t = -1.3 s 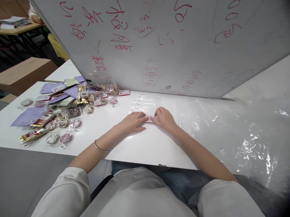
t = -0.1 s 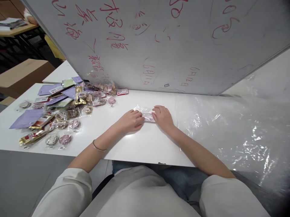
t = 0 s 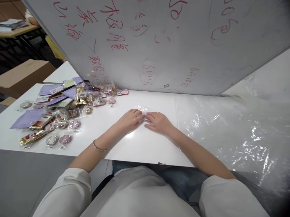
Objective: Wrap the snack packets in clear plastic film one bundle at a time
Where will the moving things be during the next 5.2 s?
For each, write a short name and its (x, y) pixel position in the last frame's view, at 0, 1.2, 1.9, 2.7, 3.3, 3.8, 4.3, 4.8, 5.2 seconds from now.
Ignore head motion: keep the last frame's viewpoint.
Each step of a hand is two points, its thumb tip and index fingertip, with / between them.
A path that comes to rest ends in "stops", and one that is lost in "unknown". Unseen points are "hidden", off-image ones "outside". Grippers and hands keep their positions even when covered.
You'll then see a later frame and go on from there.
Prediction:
small film-wrapped snack bundle: (145, 116) (147, 114) (157, 117) (253, 79) hidden hidden hidden hidden hidden
clear plastic film sheet: hidden hidden (206, 128) (206, 128) (197, 128) (174, 121) (143, 134) (134, 131) (139, 130)
left hand: (140, 120)/(145, 118) (146, 115)/(143, 105) (156, 116)/(157, 114) (176, 168)/(185, 157) (169, 137)/(169, 138) (146, 105)/(147, 106) (129, 114)/(126, 113) (124, 117)/(121, 118) (112, 103)/(105, 102)
right hand: (147, 120)/(146, 116) (147, 118)/(151, 117) (157, 122)/(152, 114) (252, 76)/(251, 82) (194, 117)/(202, 121) (191, 118)/(181, 102) (168, 111)/(174, 93) (145, 125)/(148, 114) unknown

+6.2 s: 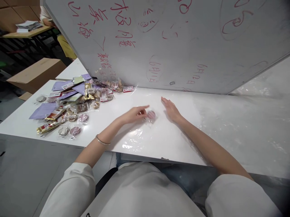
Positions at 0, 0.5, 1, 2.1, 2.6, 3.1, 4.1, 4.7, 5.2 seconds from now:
clear plastic film sheet: (147, 124) (147, 124) (147, 124) (147, 124) (156, 125) (157, 124) (160, 114) (156, 116) (155, 108)
round pink snack packet: (151, 115) (157, 123) (157, 123) (157, 123) (157, 123) (157, 123) (157, 123) (164, 116) (162, 108)
round pink snack packet: hidden hidden (148, 111) (145, 125) (147, 125) (150, 117) (150, 117) (151, 115) (150, 106)
left hand: (146, 115)/(151, 107) (120, 89)/(115, 81) (142, 108)/(144, 107) (129, 126)/(135, 122) (136, 133)/(144, 131) unknown
right hand: (165, 103)/(160, 98) (164, 103)/(159, 99) (163, 102)/(159, 99) (187, 134)/(174, 133) (188, 132)/(178, 129) (184, 133)/(180, 118) (178, 105)/(182, 111) (176, 120)/(170, 117) (176, 103)/(177, 108)

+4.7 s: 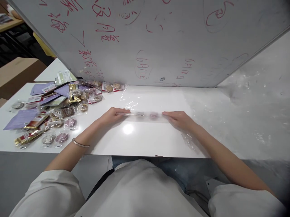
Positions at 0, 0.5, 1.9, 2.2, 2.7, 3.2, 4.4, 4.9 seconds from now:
clear plastic film sheet: (147, 115) (146, 106) (147, 108) (146, 108) (147, 110) (146, 97) (155, 94) (151, 102)
round pink snack packet: (154, 115) (151, 107) (152, 110) (151, 109) (152, 109) (152, 97) (163, 95) (156, 99)
round pink snack packet: (140, 115) (140, 105) (141, 106) (140, 107) (142, 109) (141, 96) (149, 97) (145, 105)
left hand: (125, 115)/(131, 113) (126, 99)/(124, 105) (124, 105)/(124, 108) (126, 104)/(124, 104) (135, 117)/(136, 106) unknown
right hand: (168, 117)/(162, 114) (167, 100)/(168, 104) (168, 106)/(169, 110) (166, 103)/(169, 105) (158, 115)/(155, 104) (157, 99)/(156, 88) (156, 94)/(154, 94) (151, 100)/(157, 84)

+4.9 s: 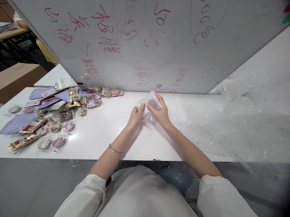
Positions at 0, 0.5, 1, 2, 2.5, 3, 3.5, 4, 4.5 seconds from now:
clear plastic film sheet: (149, 107) (148, 103) (145, 110) (224, 90) hidden hidden hidden hidden hidden
round pink snack packet: (153, 104) (154, 103) (149, 110) hidden hidden hidden hidden hidden hidden
clear plastic film sheet: hidden hidden hidden (196, 111) (196, 111) (196, 111) (147, 118) (150, 119) (145, 119)
left hand: (145, 102)/(144, 108) (143, 102)/(139, 105) (140, 100)/(140, 99) (154, 110)/(151, 107) (152, 106)/(150, 108) (158, 112)/(156, 112) (133, 104)/(133, 107) (132, 116)/(134, 112) (109, 103)/(113, 99)
right hand: (149, 105)/(154, 91) (154, 100)/(157, 90) (146, 106)/(146, 105) (229, 91)/(231, 89) (214, 84)/(216, 85) unknown

